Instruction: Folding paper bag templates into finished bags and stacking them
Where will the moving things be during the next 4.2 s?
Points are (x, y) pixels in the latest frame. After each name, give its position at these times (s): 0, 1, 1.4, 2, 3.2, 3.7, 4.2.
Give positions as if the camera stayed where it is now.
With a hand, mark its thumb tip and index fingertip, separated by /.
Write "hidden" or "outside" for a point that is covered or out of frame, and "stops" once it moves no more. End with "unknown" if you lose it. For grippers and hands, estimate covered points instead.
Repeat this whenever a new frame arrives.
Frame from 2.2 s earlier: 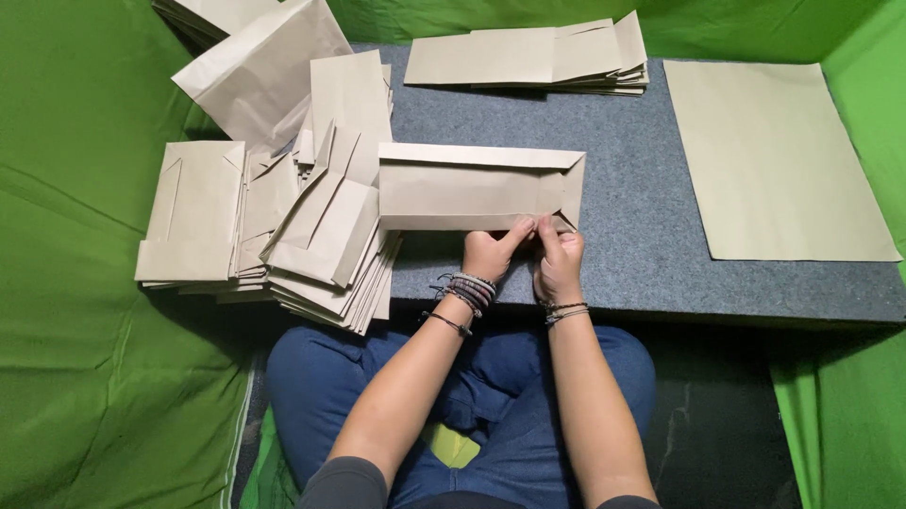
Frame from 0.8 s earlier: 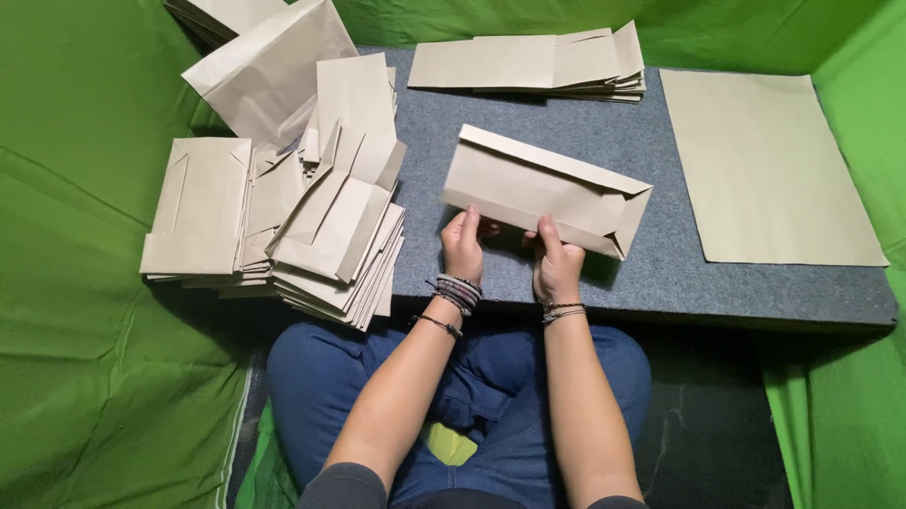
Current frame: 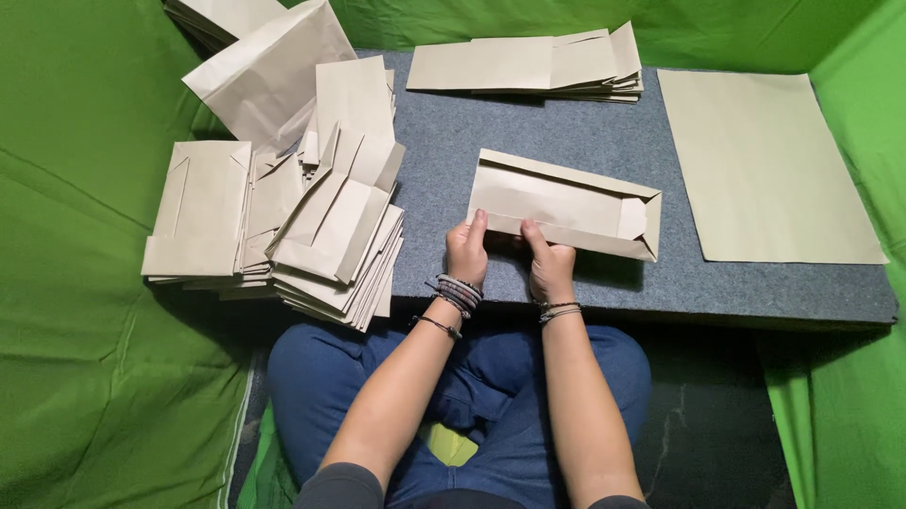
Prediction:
narrow folded brown paper bag: (565, 205) (518, 219) (489, 190) (524, 195) (551, 205) (577, 210) (583, 207)
left hand: (485, 201)/(500, 230) (460, 190)/(502, 204) (491, 209)/(488, 194) (500, 207)/(491, 202) (515, 219)/(513, 219) (498, 214)/(504, 222) (490, 212)/(502, 217)
right hand: (523, 217)/(531, 217) (526, 259)/(519, 235) (574, 215)/(535, 201) (598, 211)/(592, 192) (519, 215)/(532, 216) (536, 210)/(548, 209) (539, 212)/(552, 205)

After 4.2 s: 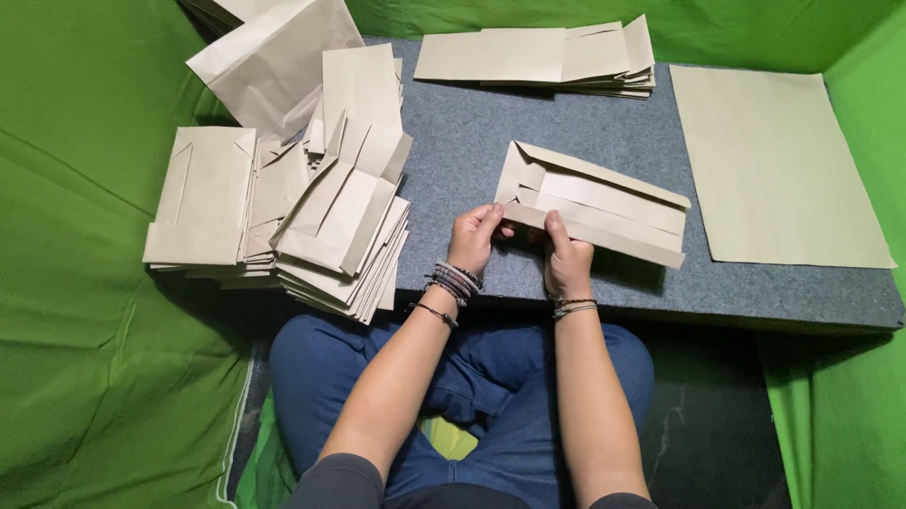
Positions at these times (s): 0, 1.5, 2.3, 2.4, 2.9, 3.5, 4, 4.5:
narrow folded brown paper bag: (592, 204) (520, 195) (529, 202) (537, 198) (566, 194) (575, 193) (554, 169) (545, 148)
left hand: (497, 206)/(509, 212) (521, 221)/(502, 208) (517, 214)/(512, 211) (499, 205)/(500, 205) (478, 195)/(498, 210) (493, 205)/(505, 215) (495, 196)/(502, 201) (513, 212)/(511, 211)
right hand: (548, 207)/(560, 201) (552, 206)/(543, 215) (549, 209)/(551, 207) (561, 209)/(564, 204) (548, 207)/(546, 212) (536, 211)/(540, 204) (548, 216)/(545, 215) (529, 215)/(535, 215)

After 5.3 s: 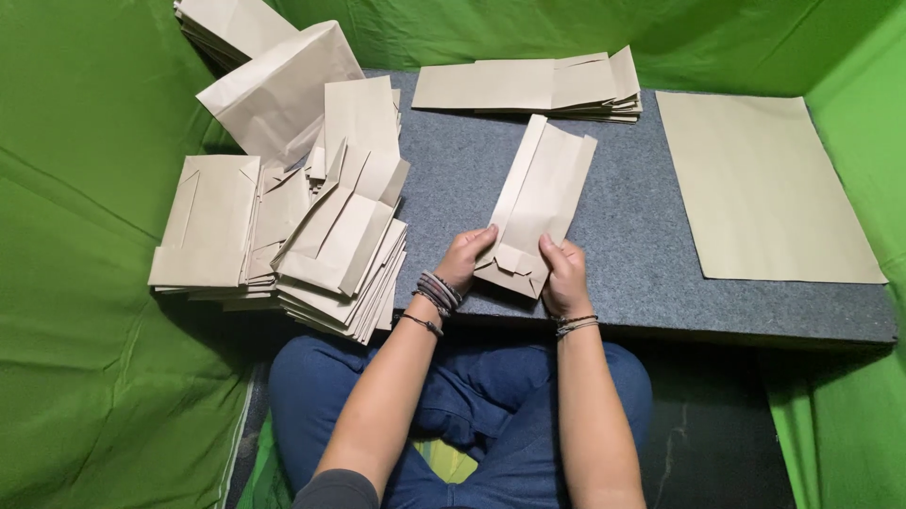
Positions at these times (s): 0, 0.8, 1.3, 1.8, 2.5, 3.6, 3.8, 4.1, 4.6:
narrow folded brown paper bag: (535, 206) (520, 239) (518, 260) (516, 268) (510, 290) (519, 265) (530, 249) (533, 228) (537, 213)
right hand: (543, 229)/(533, 242) (544, 234)/(533, 243) (538, 236)/(534, 249) (535, 241)/(529, 249) (531, 235)/(529, 251) (541, 232)/(536, 244) (558, 224)/(546, 237) (553, 227)/(545, 237) (550, 230)/(546, 229)

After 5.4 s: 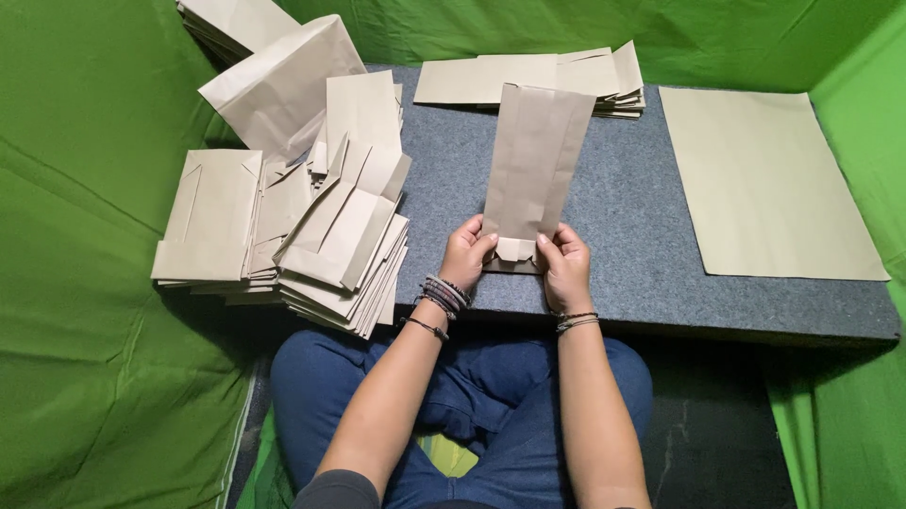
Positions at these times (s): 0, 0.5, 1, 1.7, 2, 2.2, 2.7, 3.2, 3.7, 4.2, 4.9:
narrow folded brown paper bag: (534, 178) (516, 168) (538, 158) (555, 152) (561, 138) (520, 204) (518, 212) (516, 213) (520, 212) (516, 216) (512, 215)
left hand: (497, 234)/(499, 215) (495, 230)/(497, 212) (498, 231)/(501, 212) (497, 229)/(497, 208) (503, 231)/(502, 207) (524, 250)/(515, 262) (512, 229)/(495, 188) (504, 223)/(493, 188) (504, 223)/(491, 186) (509, 233)/(501, 195) (516, 240)/(502, 198)
right hand: (538, 234)/(538, 220) (538, 234)/(542, 218) (542, 232)/(544, 219) (551, 232)/(555, 220) (611, 215)/(605, 196) (579, 232)/(564, 216) (552, 238)/(558, 227) (512, 222)/(525, 193) (561, 223)/(588, 194) (558, 226)/(583, 199) (544, 240)/(561, 203)

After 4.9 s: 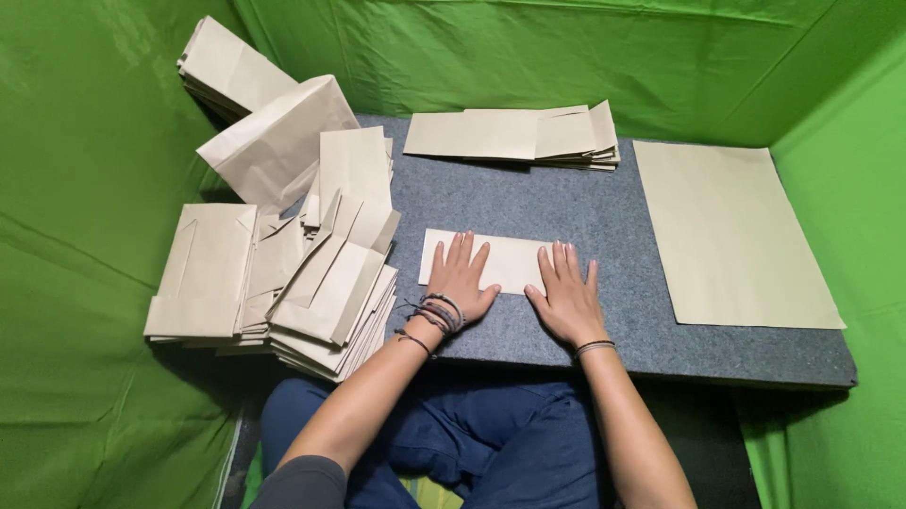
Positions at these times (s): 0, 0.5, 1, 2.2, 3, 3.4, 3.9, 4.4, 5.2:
narrow folded brown paper bag: (495, 263) (495, 262) (496, 263) (496, 263) (497, 264) (497, 265) (496, 262) (496, 257) (555, 108)
left hand: (499, 288)/(486, 246) (501, 279)/(490, 241) (473, 276)/(454, 238) (481, 287)/(459, 242) (476, 284)/(458, 239) (477, 285)/(461, 255) (481, 291)/(455, 246) stops
right hand: (526, 288)/(541, 252) (531, 286)/(539, 253) (530, 282)/(546, 250) (528, 273)/(549, 241) (534, 273)/(552, 249) (530, 273)/(543, 263) (537, 275)/(578, 255) (553, 272)/(580, 243) (619, 124)/(645, 100)

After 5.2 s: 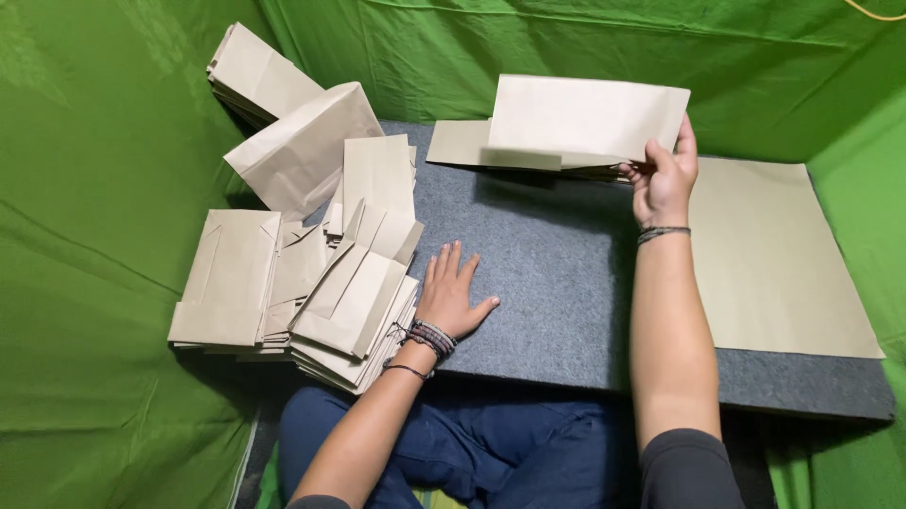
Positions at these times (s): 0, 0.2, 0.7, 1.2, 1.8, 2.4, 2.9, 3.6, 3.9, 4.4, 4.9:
narrow folded brown paper bag: (587, 122) (579, 128) (575, 150) stops
large brown paper sheet: (756, 254) (756, 254) (756, 254) (756, 254) (756, 254) (767, 255) (778, 254) (793, 255) (803, 246) (636, 335) (578, 375)
left hand: (498, 303)/(476, 258) (498, 302)/(476, 258) (498, 300)/(477, 258) (497, 300)/(477, 261) (494, 300)/(477, 262) (493, 300)/(478, 264) (491, 299)/(477, 263) (577, 314)/(572, 272) (575, 314)/(571, 273) (540, 289)/(549, 272) (433, 288)/(474, 289)
right hand: (653, 140)/(681, 115) (641, 145)/(663, 125) (635, 158)/(660, 149) (687, 300)/(707, 288) (697, 299)/(705, 299) (702, 299)/(706, 302) (734, 291)/(732, 297) (766, 304)/(762, 300) (786, 283)/(780, 279) (674, 307)/(663, 316) (742, 357)/(740, 360)

